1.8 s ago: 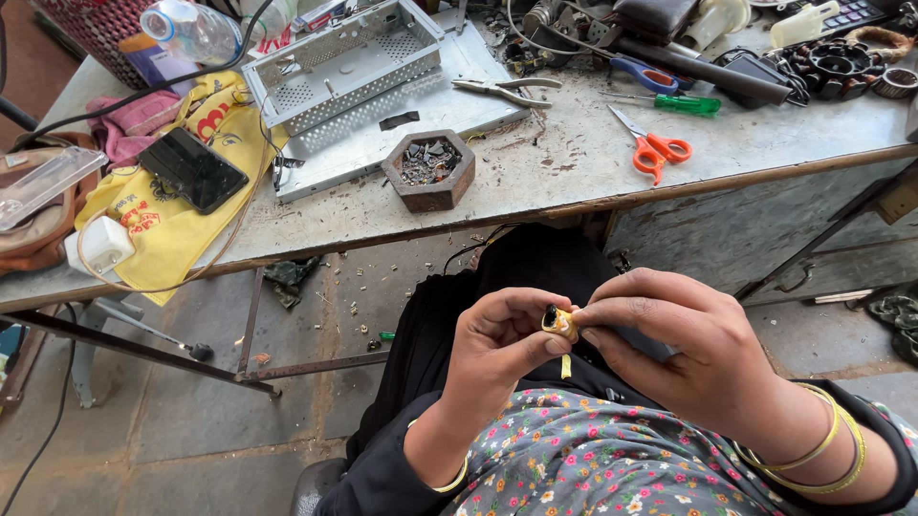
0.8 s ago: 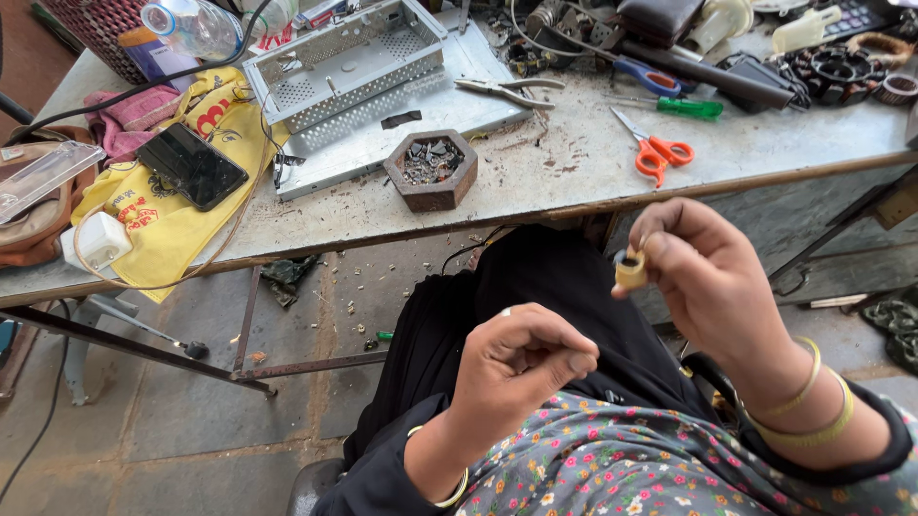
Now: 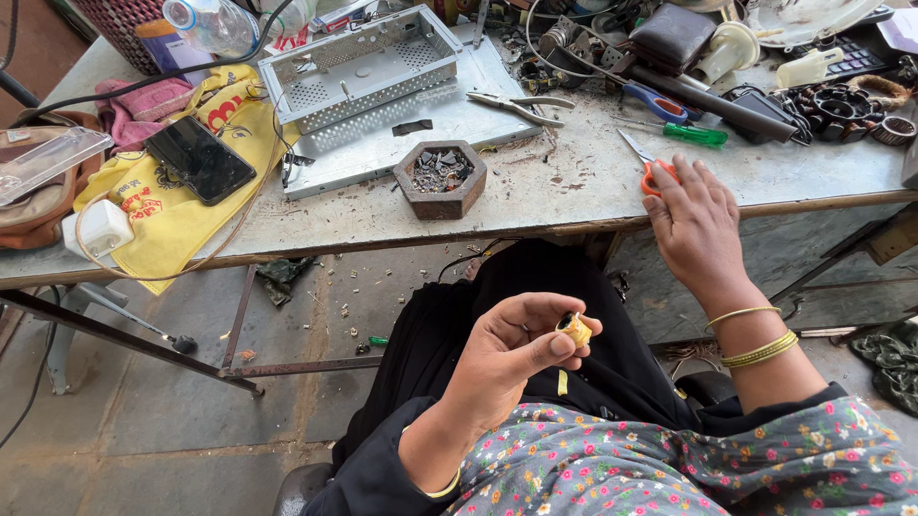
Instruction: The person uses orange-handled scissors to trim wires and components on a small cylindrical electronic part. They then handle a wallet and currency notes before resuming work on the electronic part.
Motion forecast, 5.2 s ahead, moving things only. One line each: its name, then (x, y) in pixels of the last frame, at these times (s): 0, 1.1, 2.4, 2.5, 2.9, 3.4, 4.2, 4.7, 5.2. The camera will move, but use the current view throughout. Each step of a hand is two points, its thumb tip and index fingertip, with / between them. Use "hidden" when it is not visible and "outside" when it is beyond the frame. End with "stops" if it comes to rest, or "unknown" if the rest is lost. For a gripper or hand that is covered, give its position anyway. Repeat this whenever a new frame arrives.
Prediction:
small yellow cylindrical electronic part: (574, 331) (561, 314) (534, 302) (535, 303) (533, 309) (528, 301) (541, 313) (530, 310) (519, 300)
orange-handled scissors: (650, 165) (681, 201) (580, 323) (581, 322) (579, 337) (581, 341) (585, 344) (600, 354) (585, 351)
left hand: (565, 337)/(578, 304) (553, 334)/(554, 296) (527, 320)/(527, 276) (526, 322)/(526, 278) (527, 326)/(525, 286) (526, 320)/(523, 280) (533, 329)/(539, 287) (523, 318)/(533, 280) (519, 317)/(529, 273)
right hand: (645, 198)/(654, 159) (699, 230)/(706, 181) (589, 372)/(579, 274) (589, 372)/(576, 272) (585, 388)/(563, 285) (587, 375)/(568, 305) (581, 386)/(563, 281) (582, 389)/(571, 325) (573, 392)/(558, 331)

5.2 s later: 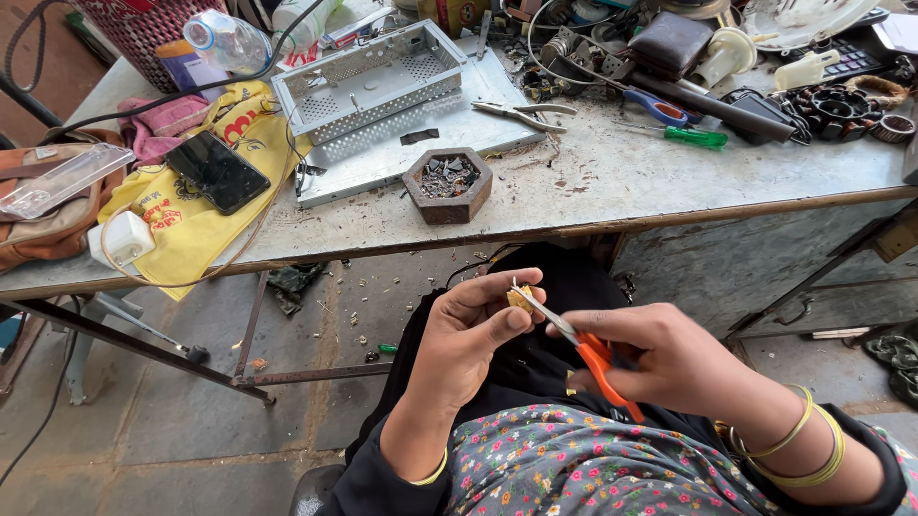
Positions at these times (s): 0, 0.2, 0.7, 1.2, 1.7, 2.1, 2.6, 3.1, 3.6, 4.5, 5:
small yellow cylindrical electronic part: (521, 298) (520, 304) (488, 285) (525, 308) (521, 304) (524, 298) (536, 285) (537, 278) (538, 278) (569, 337) (579, 336)
orange-handled scissors: (585, 345) (591, 362) (594, 361) (578, 337) (577, 352) (594, 330) (648, 163) (634, 189) (644, 185) stops
left hand: (521, 315)/(530, 273) (510, 313)/(531, 281) (487, 294)/(496, 261) (537, 337)/(530, 290) (514, 319)/(526, 281) (515, 309)/(528, 266) (534, 299)/(539, 267) (531, 285)/(539, 254) (544, 296)/(538, 261) (576, 351)/(568, 320) (581, 357)/(584, 318)
right hand: (575, 387)/(559, 329) (601, 418)/(555, 368) (593, 442)/(573, 324) (573, 383)/(572, 306) (570, 394)/(559, 360) (595, 379)/(591, 346) (629, 188)/(657, 178) (636, 213)/(648, 201) (565, 286)/(558, 264) (589, 339)/(594, 321) (608, 340)/(600, 323)

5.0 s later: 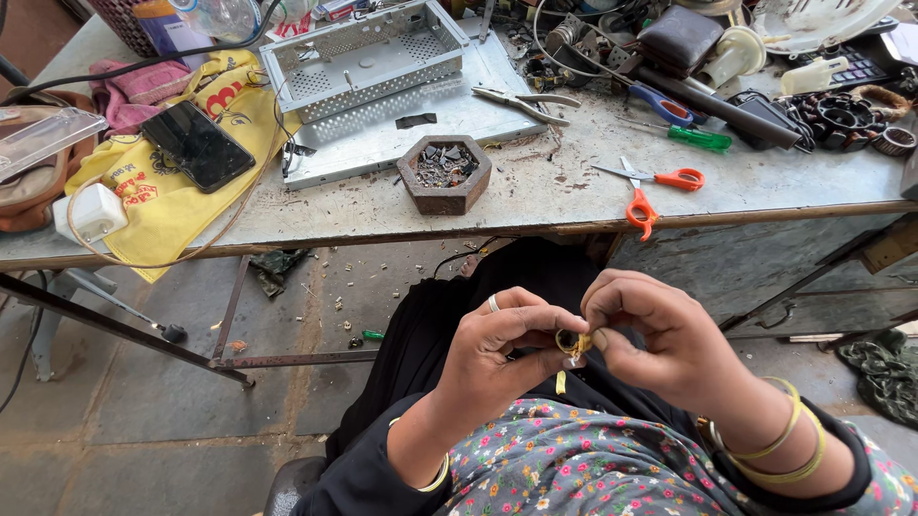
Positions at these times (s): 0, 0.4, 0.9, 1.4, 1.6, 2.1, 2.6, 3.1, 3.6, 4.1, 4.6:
small yellow cylindrical electronic part: (572, 341) (553, 328) (556, 333) (563, 341) (556, 333) (557, 343) (563, 337) (561, 353) (534, 323) (541, 325) (574, 332)
left hand: (574, 363)/(579, 324) (550, 345)/(562, 308) (555, 357)/(556, 307) (565, 366)/(557, 322) (559, 350)/(552, 312) (576, 361)/(542, 328) (561, 352)/(552, 333) (554, 368)/(548, 337) (538, 345)/(541, 309) (535, 342)/(534, 304) (575, 350)/(583, 312)
right hand: (602, 347)/(595, 330) (639, 301)/(641, 295) (594, 358)/(589, 319) (582, 366)/(586, 341) (584, 352)/(589, 341) (591, 355)/(585, 336) (582, 343)/(583, 326) (585, 349)/(593, 333) (576, 362)/(574, 310) (575, 355)/(574, 318) (603, 336)/(597, 324)

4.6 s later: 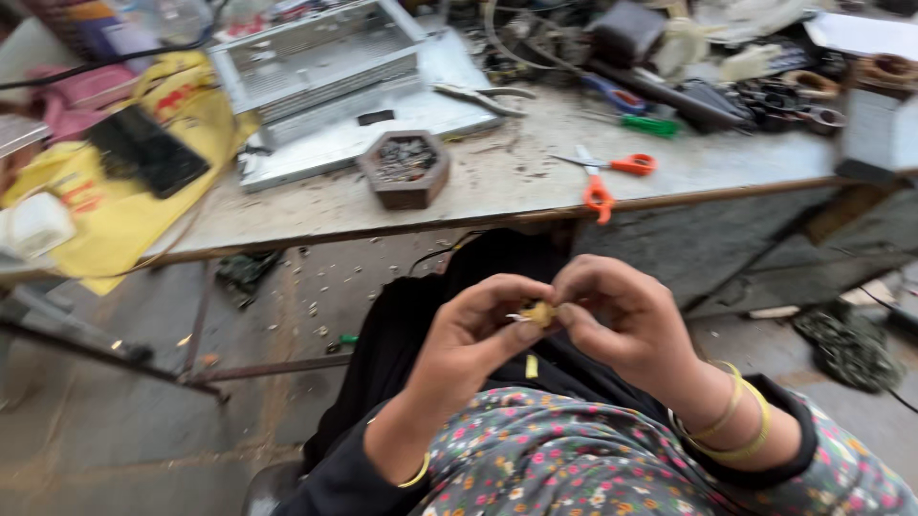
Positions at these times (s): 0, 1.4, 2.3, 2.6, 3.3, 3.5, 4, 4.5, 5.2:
small yellow cylindrical electronic part: (538, 314) (542, 314) (523, 311) (536, 312) (539, 302) (539, 304) (525, 296) (509, 298) (501, 219)
curled strip of yellow tape: hidden (566, 293) (552, 299) (556, 296) (544, 311) (507, 255) stops
left hand: (539, 331)/(545, 294) (545, 332)/(544, 307) (533, 328)/(535, 297) (540, 327)/(539, 291) (539, 314)/(544, 284) (540, 321)/(544, 287) (513, 310)/(518, 281) (514, 305)/(509, 276) (505, 220)/(505, 204)
right hand: (565, 317)/(559, 304) (588, 283)/(594, 274) (567, 308)/(569, 297) (584, 293)/(583, 287) (591, 307)/(581, 264) (565, 324)/(567, 300) (569, 288)/(574, 278) (578, 301)/(582, 267) outside

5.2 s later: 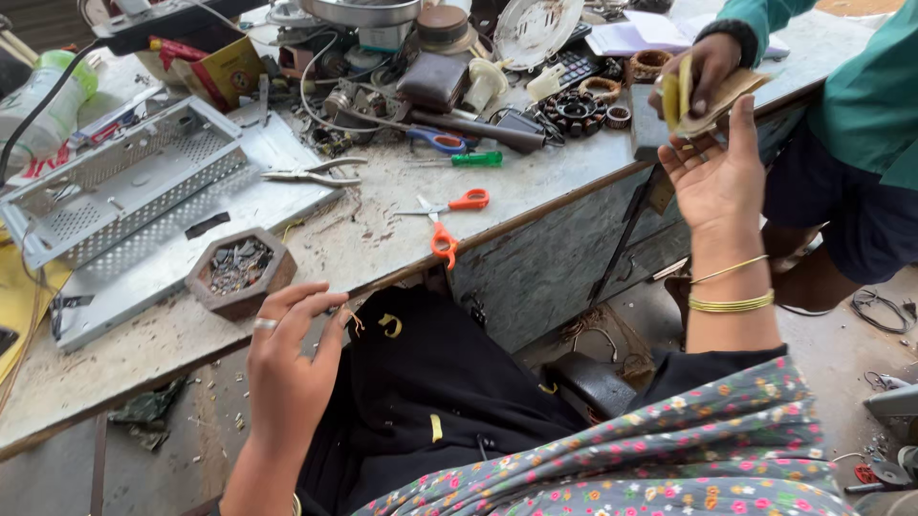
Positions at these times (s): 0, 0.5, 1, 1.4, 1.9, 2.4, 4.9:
small yellow cylindrical electronic part: (344, 311) (344, 270) (344, 236) stops
bundle of yellow-green banknotes: (703, 100) (710, 74) (531, 93) (342, 404) (267, 437) (288, 420) outside
left hand: (342, 315)/(335, 301) (346, 248)/(348, 231) (394, 297)/(373, 262) (388, 361)/(383, 333) (366, 368)/(365, 343) (372, 367)/(368, 343) outside
right hand: (750, 107)/(712, 113) (751, 116)/(768, 108) (731, 152)/(741, 141) (436, 343)/(437, 333) (438, 325)/(430, 308) (442, 330)/(446, 318) unknown

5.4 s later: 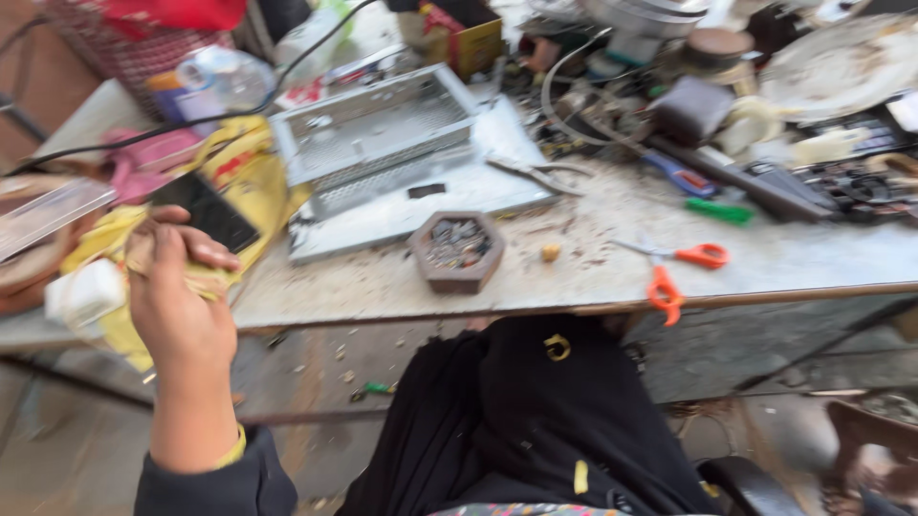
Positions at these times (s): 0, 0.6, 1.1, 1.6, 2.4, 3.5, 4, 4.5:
bundle of yellow-green banknotes: (175, 262) (338, 309) (485, 332) hidden hidden hidden hidden hidden
dark brown leather wallet: (691, 109) (693, 102) (697, 169) (668, 452) (596, 448) (633, 460) (605, 440) (607, 444)
purple banknote: hidden hidden hidden hidden hidden (642, 407) (686, 420) outside
left hand: (170, 227)/(177, 216) (373, 292)/(382, 288) (511, 334)/(516, 293) (637, 430)/(655, 428) (620, 430)/(610, 388) (633, 447)/(607, 394) (611, 427)/(594, 388) (613, 425)/(614, 398)
right hand: (788, 230)/(818, 220) (688, 121)/(716, 82) (761, 188)/(763, 159) (704, 379)/(698, 334) (649, 459)/(652, 435) (651, 428)/(661, 419) (750, 432)/(752, 414) outside

